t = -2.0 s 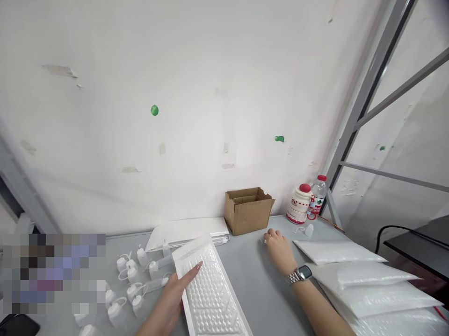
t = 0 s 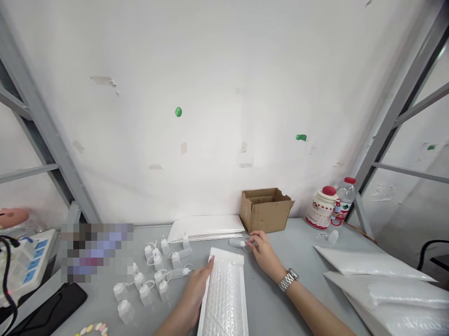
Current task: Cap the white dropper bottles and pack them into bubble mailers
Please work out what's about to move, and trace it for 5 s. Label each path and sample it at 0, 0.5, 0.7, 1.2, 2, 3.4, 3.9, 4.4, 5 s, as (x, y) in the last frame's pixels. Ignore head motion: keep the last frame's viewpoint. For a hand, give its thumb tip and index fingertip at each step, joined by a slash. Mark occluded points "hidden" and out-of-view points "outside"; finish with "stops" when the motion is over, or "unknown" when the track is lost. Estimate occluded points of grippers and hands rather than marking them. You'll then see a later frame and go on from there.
white bubble mailer: (224, 297) (226, 295) (229, 296) (225, 303) (221, 299) (224, 293) hidden outside (428, 282)
white dropper bottle: (237, 243) (243, 263) hidden hidden hidden hidden hidden hidden hidden
white dropper bottle: (186, 242) (186, 242) (186, 242) (186, 242) (229, 255) hidden hidden hidden hidden
left hand: (217, 256)/(224, 268) (223, 260)/(229, 279) (225, 261)/(226, 284) (224, 263)/(231, 280) (220, 260)/(231, 270) (221, 259)/(223, 264) (216, 256)/(225, 257) (216, 259)/(223, 255) (221, 263)/(225, 259)
right hand: (249, 240)/(249, 246) (248, 252)/(248, 262) (238, 266)/(240, 275) (199, 243)/(197, 233) (234, 249)/(232, 249) (233, 262)/(227, 258) (290, 262)/(281, 251) (424, 300)/(399, 271) (376, 291)/(372, 281)

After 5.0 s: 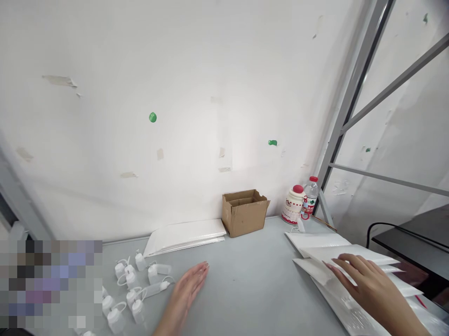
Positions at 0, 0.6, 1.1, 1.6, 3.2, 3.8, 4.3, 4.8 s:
white dropper bottle: (301, 226) (301, 226) hidden hidden hidden (283, 223) stops
left hand: (201, 270)/(206, 265) (201, 270)/(207, 267) (203, 270)/(208, 269) (203, 270)/(209, 271) (204, 270)/(209, 274) (203, 267)/(208, 271) stops
right hand: (333, 271)/(331, 264) (317, 252)/(316, 249) (293, 225)/(294, 221) (292, 224)/(293, 220) unknown

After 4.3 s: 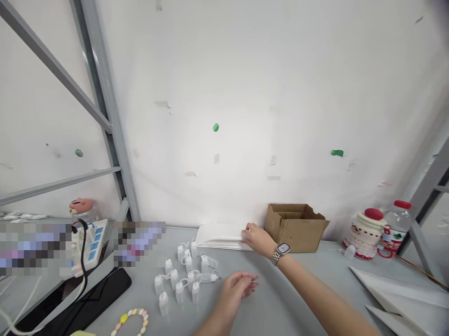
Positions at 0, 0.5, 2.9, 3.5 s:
white bubble mailer: (224, 232) (227, 232) hidden (252, 307)
white dropper bottle: (204, 263) (204, 263) (221, 246) (267, 277)
right hand: (242, 239)/(245, 237) (247, 229)/(248, 231) (220, 244)/(218, 248) (270, 264)/(268, 272)

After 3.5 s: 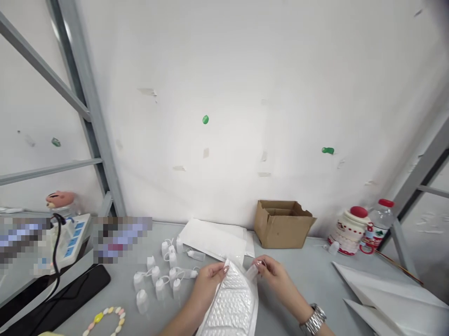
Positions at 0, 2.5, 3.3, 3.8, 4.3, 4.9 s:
white bubble mailer: (232, 303) (235, 309) (231, 307) (233, 320) (234, 316) (235, 310)
white dropper bottle: (173, 276) (173, 276) (173, 276) (174, 277) (204, 268) (244, 268)
left hand: (232, 266)/(236, 269) (234, 270)/(241, 280) (231, 268)/(235, 277) (223, 255)/(227, 260) unknown
right hand: (255, 260)/(253, 267) (236, 252)/(238, 261) (236, 275)/(246, 299) (178, 274)/(179, 261) (209, 251)/(212, 260) (252, 253)/(258, 264)

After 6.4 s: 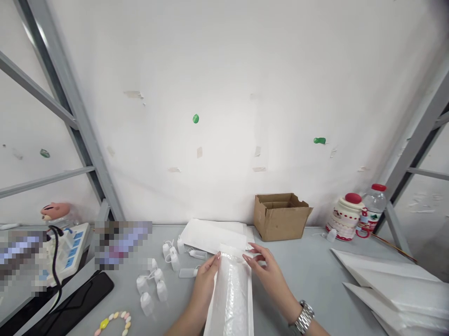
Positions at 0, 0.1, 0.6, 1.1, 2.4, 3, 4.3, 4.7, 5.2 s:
white bubble mailer: (231, 295) (230, 295) (234, 298) (236, 303) outside (428, 288) (390, 265) stops
white bubble mailer: (213, 236) (213, 236) (213, 236) (213, 236) (213, 236) (213, 236) (214, 232) (245, 283) (254, 310)
left hand: (226, 256)/(230, 257) (224, 255)/(228, 253) (227, 256)/(230, 258) (228, 257)/(231, 251) (226, 262)/(234, 261) (224, 261)/(234, 260) (217, 256)/(219, 255) (220, 252)/(225, 248) (250, 294)/(247, 278)
right hand: (246, 257)/(246, 248) (246, 255)/(249, 247) (241, 266)/(238, 274) (245, 269)/(238, 266) outside/(416, 276) (381, 271)/(384, 270) (237, 242)/(232, 235) (266, 274)/(269, 288) (202, 267)/(197, 260)

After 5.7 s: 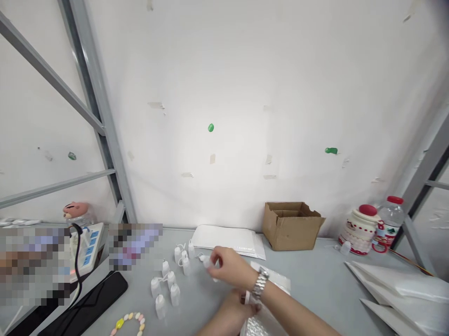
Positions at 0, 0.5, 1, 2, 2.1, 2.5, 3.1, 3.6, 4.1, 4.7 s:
white bubble mailer: (260, 310) (251, 298) (254, 305) (259, 309) (259, 309) (257, 308) stops
white dropper bottle: (210, 268) (279, 259) hidden hidden hidden hidden hidden hidden hidden hidden
right hand: (211, 270)/(211, 266) (276, 252)/(269, 255) (266, 267)/(267, 271) (266, 274)/(266, 275) (267, 264)/(269, 270) (265, 269)/(268, 277) (264, 267)/(263, 270) (266, 265)/(265, 268) (269, 269)/(264, 264) (260, 273)/(269, 296)

